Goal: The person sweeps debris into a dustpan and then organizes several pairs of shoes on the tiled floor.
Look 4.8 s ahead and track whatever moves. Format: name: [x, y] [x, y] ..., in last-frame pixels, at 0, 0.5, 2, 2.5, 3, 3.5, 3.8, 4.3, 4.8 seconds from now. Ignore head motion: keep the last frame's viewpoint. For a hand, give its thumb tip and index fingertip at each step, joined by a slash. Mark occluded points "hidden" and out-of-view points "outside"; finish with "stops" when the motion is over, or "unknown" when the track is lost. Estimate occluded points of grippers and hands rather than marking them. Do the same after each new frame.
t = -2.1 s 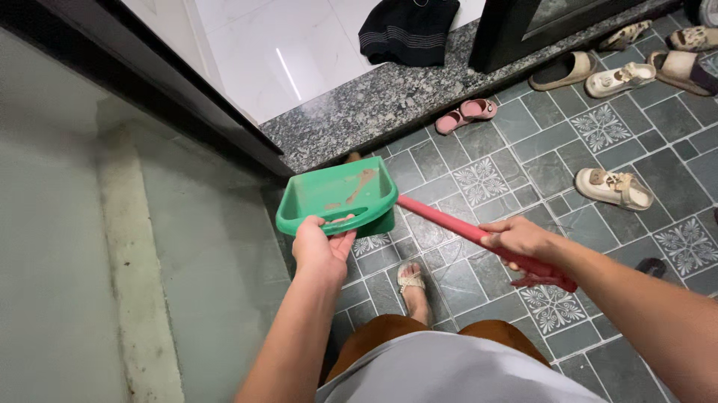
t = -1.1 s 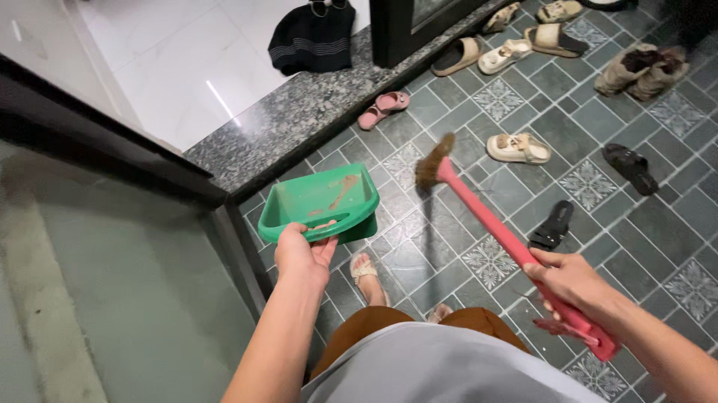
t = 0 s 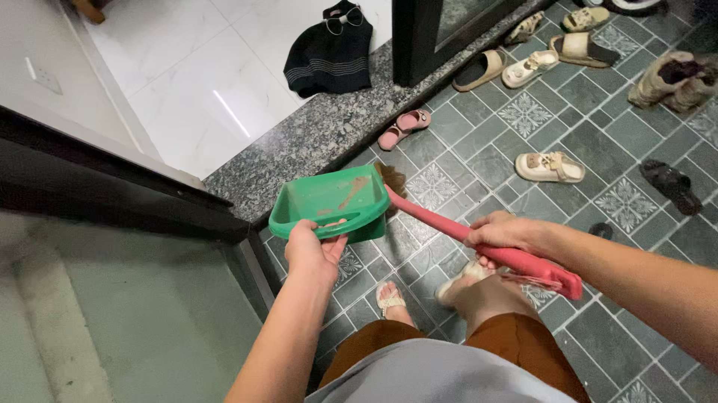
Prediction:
green plastic dustpan: [330, 203] [353, 156] [362, 192] [366, 195] [374, 195] stops
straw broom with pink handle: [449, 227] [488, 191] [430, 184] [441, 181] [453, 173] [466, 158] [470, 152] [469, 154] [474, 156]
small pink clog with cartoon eyes: [392, 137] [392, 137] [392, 137] [392, 137] [392, 137] [392, 137] [392, 137] [391, 130] [387, 157]
left hand: [314, 222]/[319, 217] [340, 185]/[342, 183] [368, 209]/[367, 206] [367, 208]/[368, 203] [384, 202]/[395, 205] [402, 139]/[402, 141] [410, 130]/[407, 123] [413, 130]/[408, 121] [402, 145]/[401, 145]
right hand: [469, 244]/[468, 234] [499, 202]/[488, 181] [432, 194]/[431, 182] [441, 191]/[443, 183] [451, 182]/[455, 177] [461, 166]/[468, 162] [463, 159]/[471, 156] [461, 158]/[469, 153] [467, 162]/[474, 158]

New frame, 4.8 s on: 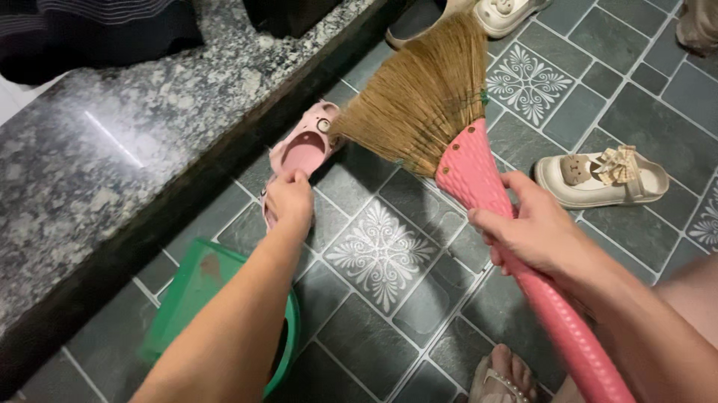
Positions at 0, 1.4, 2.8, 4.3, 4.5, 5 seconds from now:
straw broom with pink handle: [485, 193] [457, 244] [418, 175] [441, 262] [432, 284] outside
small pink clog with cartoon eyes: [307, 143] [199, 198] [283, 145] [294, 169] stops
small pink clog with cartoon eyes: [270, 204] [241, 270] [278, 219] [269, 210] stops
left hand: [299, 172]/[299, 173] [208, 244]/[216, 240] [284, 180]/[281, 178] [306, 217]/[312, 218] [304, 219]/[312, 221] [352, 234]/[356, 234]
right hand: [468, 214]/[481, 195] [444, 269]/[448, 246] [389, 165]/[392, 158] [415, 259]/[426, 236] [403, 267]/[413, 264] [480, 396]/[498, 390]

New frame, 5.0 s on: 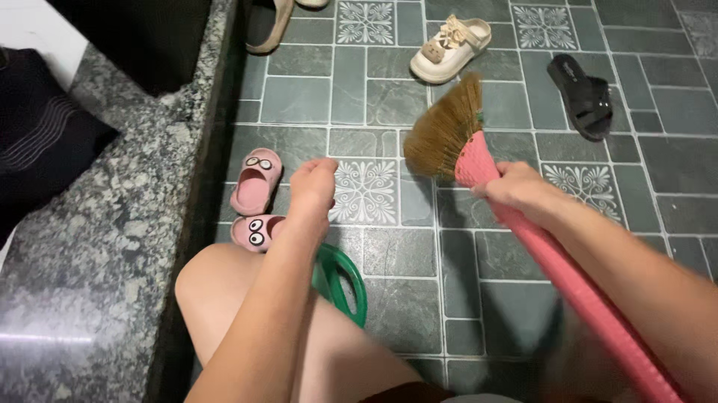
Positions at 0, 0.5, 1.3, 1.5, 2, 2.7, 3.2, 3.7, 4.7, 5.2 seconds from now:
straw broom with pink handle: [496, 196] [491, 243] [540, 271] [586, 268] [640, 252] [501, 183] [640, 235] [570, 228] [669, 251] [661, 195]
left hand: [333, 161]/[335, 164] [369, 184]/[366, 184] [435, 202]/[432, 200] [431, 206]/[426, 203] [442, 201]/[437, 198] [404, 217]/[404, 216] [438, 206]/[433, 205] [480, 196]/[474, 195] [623, 121]/[604, 122] [556, 75]/[543, 79]
right hand: [472, 190]/[480, 184] [481, 260]/[477, 234] [545, 297]/[541, 255] [584, 293]/[579, 259] [642, 280]/[635, 237] [483, 182]/[486, 179] [627, 243]/[636, 233] [557, 237]/[548, 224] [667, 264]/[649, 243] [650, 209]/[650, 183]

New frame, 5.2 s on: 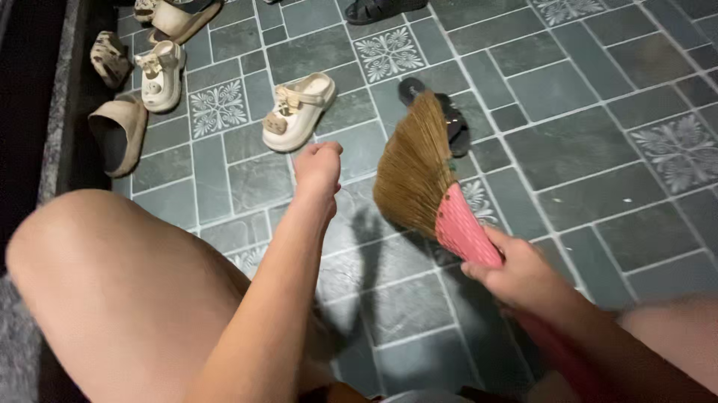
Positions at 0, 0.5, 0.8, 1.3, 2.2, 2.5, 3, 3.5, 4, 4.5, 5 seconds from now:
straw broom with pink handle: [473, 241] [346, 138] [302, 85] [301, 48] [337, 41] [293, 54] [192, 168] [208, 164] [257, 107] [235, 135] [184, 114]
cream clog with bear charm and bow: [298, 111] [298, 111] [301, 109] [305, 120] [306, 134] [240, 162] [153, 239] [132, 236] [125, 221] [123, 231] [107, 232]
left hand: [337, 147]/[337, 149] [280, 97]/[278, 92] [282, 84]/[278, 77] [290, 84]/[285, 74] [295, 121]/[297, 117] [234, 152]/[227, 153] [134, 230]/[130, 235] [119, 228]/[113, 233] [127, 217]/[121, 216] [142, 216]/[135, 217] [107, 170]/[104, 166]
right hand: [463, 262]/[465, 226] [326, 157]/[347, 147] [280, 100]/[308, 92] [283, 60]/[305, 52] [326, 51]/[332, 44] [286, 69]/[290, 65] [183, 179]/[180, 175] [198, 175]/[204, 175] [252, 118]/[261, 106] [225, 144]/[235, 134] [174, 126]/[194, 111]

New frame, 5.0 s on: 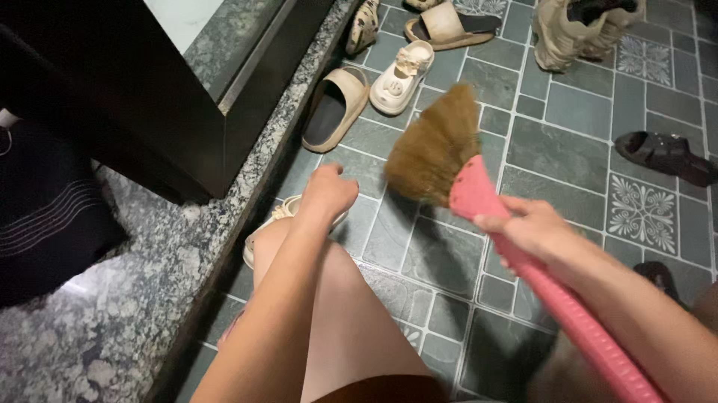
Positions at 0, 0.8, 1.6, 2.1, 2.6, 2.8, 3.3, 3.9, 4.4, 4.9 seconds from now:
straw broom with pink handle: [488, 207] [519, 147] [521, 122] [502, 128] [497, 128] [509, 125] [506, 100] [431, 132] [458, 114] [434, 116]
beige slide with black insole: [335, 107] [335, 107] [335, 107] [336, 97] [345, 139] [337, 131] [319, 141] [304, 198] [327, 197] [375, 211]
left hand: [349, 183]/[339, 168] [380, 144]/[362, 139] [363, 88]/[341, 91] [342, 95]/[340, 99] [350, 130]/[347, 136] [345, 135]/[342, 143] [324, 153]/[326, 158] [316, 195]/[321, 197] [333, 199]/[338, 198] [339, 147]/[337, 148]
right hand: [479, 220]/[488, 201] [519, 163]/[513, 155] [531, 134]/[515, 121] [515, 146]/[503, 137] [512, 144]/[498, 131] [527, 143]/[514, 128] [518, 118]/[505, 99] [441, 140]/[423, 131] [462, 122]/[452, 115] [440, 127]/[428, 124]

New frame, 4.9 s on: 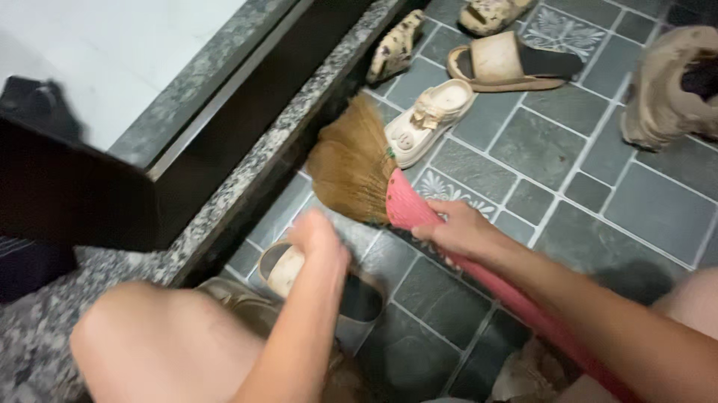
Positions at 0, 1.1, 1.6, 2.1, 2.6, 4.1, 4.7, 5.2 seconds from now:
straw broom with pink handle: [417, 213] [419, 223] [412, 223] [392, 222] [398, 220] [531, 224] [493, 188] [588, 200]
cream clog with bow: [429, 121] [441, 127] [451, 125] [442, 87] [392, 76] [325, 215] [316, 213] [316, 213]
left hand: [316, 207]/[317, 205] [432, 150]/[436, 131] [427, 141]/[429, 125] [416, 118]/[415, 108] [375, 105]/[369, 101] [320, 193]/[321, 189] [394, 176]/[376, 166] [471, 143]/[439, 132]
right hand: [416, 233]/[411, 217] [422, 242]/[422, 227] [416, 245]/[414, 222] [393, 243]/[385, 224] [400, 237]/[398, 215] [519, 235]/[518, 228] [478, 195]/[475, 184] [583, 219]/[569, 198]

